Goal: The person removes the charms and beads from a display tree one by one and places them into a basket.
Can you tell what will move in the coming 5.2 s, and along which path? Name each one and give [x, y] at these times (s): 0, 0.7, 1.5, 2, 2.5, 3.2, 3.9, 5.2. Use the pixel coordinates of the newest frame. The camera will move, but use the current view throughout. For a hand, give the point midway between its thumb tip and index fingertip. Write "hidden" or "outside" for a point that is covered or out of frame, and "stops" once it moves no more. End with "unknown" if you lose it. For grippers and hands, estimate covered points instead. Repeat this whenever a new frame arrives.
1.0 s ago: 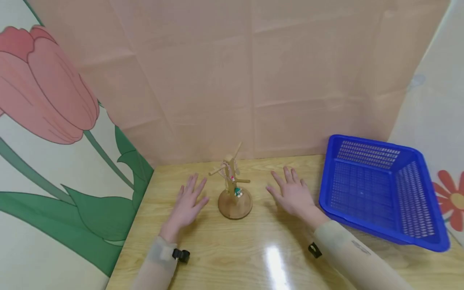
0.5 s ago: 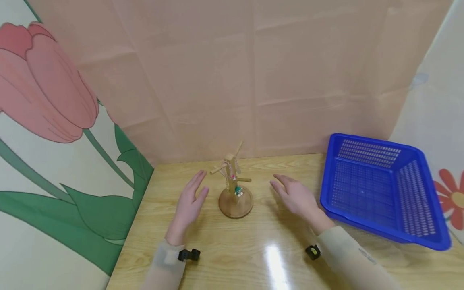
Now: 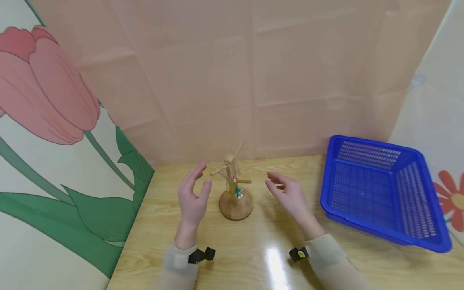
green figure keychain charm: [239, 192] [239, 192] [237, 192] [237, 187] [237, 185] [238, 185] hidden [258, 184]
left hand: [216, 173] [224, 174] stops
right hand: [275, 178] [253, 180] [246, 186] [243, 187] [242, 185] [244, 184] [253, 180] [264, 175]

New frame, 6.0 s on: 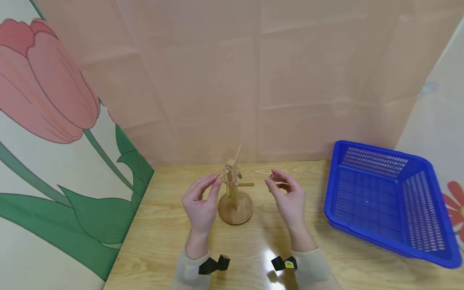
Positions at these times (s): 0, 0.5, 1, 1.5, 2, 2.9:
green figure keychain charm: [270, 185] [273, 186] [272, 187] [291, 183] [306, 170] [329, 174]
right hand: [278, 176] [283, 174] [283, 175] [301, 170] [317, 158] [342, 163]

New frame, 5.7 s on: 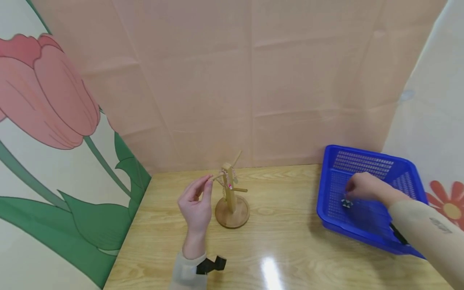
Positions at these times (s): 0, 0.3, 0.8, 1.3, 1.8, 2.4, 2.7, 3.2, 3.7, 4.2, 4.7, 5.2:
right hand: [356, 195] [354, 190] [353, 192] [358, 191] [363, 181] [353, 171] [333, 172] [298, 179] [279, 172] [256, 177] [246, 182] [244, 183]

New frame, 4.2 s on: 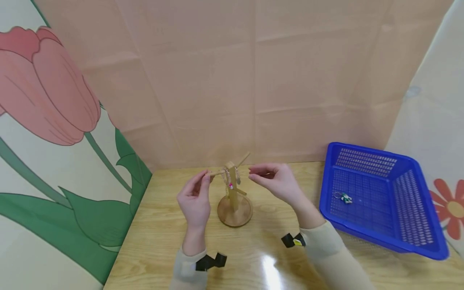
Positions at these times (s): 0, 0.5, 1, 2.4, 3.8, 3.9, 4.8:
right hand: [258, 175] [248, 179] [246, 180] [245, 178] [245, 177] [246, 176] [254, 169]

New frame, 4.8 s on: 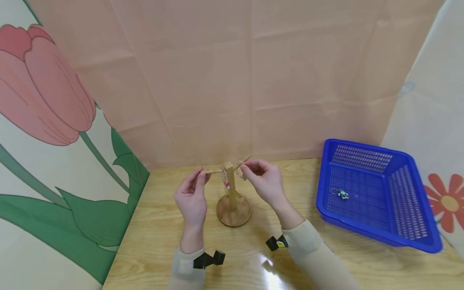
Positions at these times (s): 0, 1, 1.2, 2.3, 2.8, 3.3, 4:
pale pink bead bracelet: [241, 169] [248, 167] [250, 166] [272, 151] [290, 143] [306, 143] [334, 143]
right hand: [251, 167] [258, 163] [260, 162] [284, 146] [302, 137] [318, 137] [348, 135]

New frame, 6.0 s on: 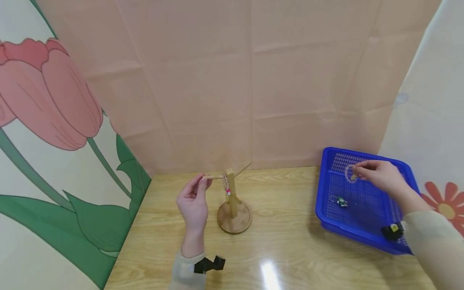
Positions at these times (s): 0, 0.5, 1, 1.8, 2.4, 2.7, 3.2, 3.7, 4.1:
pale pink bead bracelet: [352, 173] [355, 178] [351, 183] [350, 190] [349, 194] stops
right hand: [363, 168] [366, 173] [362, 177] [362, 185] [363, 191] [364, 189] [363, 186] stops

